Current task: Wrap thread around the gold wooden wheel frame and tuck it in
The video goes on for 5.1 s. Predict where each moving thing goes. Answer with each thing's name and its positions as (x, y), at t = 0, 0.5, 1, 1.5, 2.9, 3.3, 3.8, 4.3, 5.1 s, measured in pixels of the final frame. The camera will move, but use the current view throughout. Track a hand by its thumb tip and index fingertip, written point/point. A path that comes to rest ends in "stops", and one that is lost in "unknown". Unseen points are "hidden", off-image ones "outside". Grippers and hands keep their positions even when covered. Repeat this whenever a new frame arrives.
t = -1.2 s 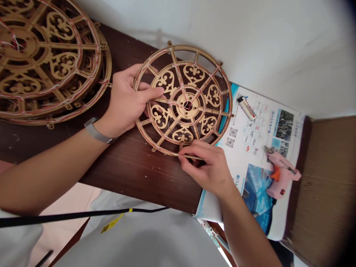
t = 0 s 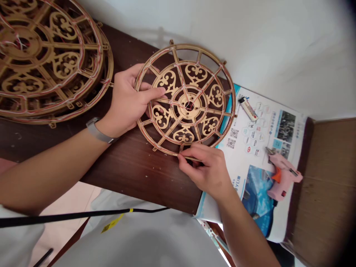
right hand: (181, 155)/(180, 162) (182, 155)/(184, 165) (184, 156)/(186, 166) (183, 156)/(185, 167) (180, 156)/(179, 161) (178, 155)/(178, 161) (180, 155)/(180, 160) (181, 156)/(178, 158) (180, 155)/(175, 157)

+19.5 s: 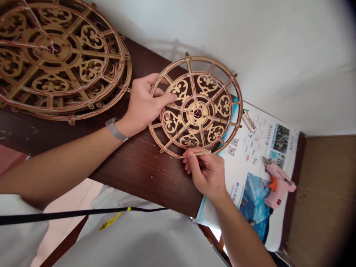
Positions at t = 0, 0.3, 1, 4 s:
gold wooden wheel frame: (196, 109) (196, 109) (195, 109) (183, 69)
thin wooden stick: (196, 154) (194, 159) (194, 158) (208, 139)
right hand: (189, 153)/(185, 160) (185, 158)/(180, 160) (185, 157)/(179, 160) (197, 149)/(195, 150)

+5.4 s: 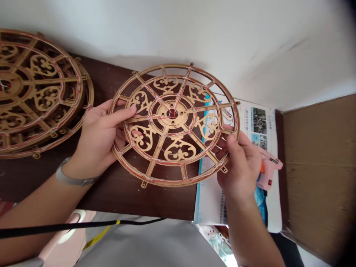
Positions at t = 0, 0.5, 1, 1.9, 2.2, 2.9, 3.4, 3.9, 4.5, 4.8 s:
gold wooden wheel frame: (175, 122) (176, 123) (176, 122) (176, 123) (176, 123) (176, 123) (176, 123) (168, 124) (162, 124) (163, 123)
thin wooden stick: hidden hidden hidden hidden hidden hidden hidden (229, 164) (187, 157) (184, 154)
right hand: (228, 134)/(220, 126) (228, 136)/(221, 128) (227, 136)/(219, 128) (225, 136)/(218, 130) (224, 137)/(217, 130) (224, 137)/(219, 131) (241, 134)/(239, 123) (207, 156)/(199, 149) (176, 155)/(173, 160) (174, 154)/(171, 159)

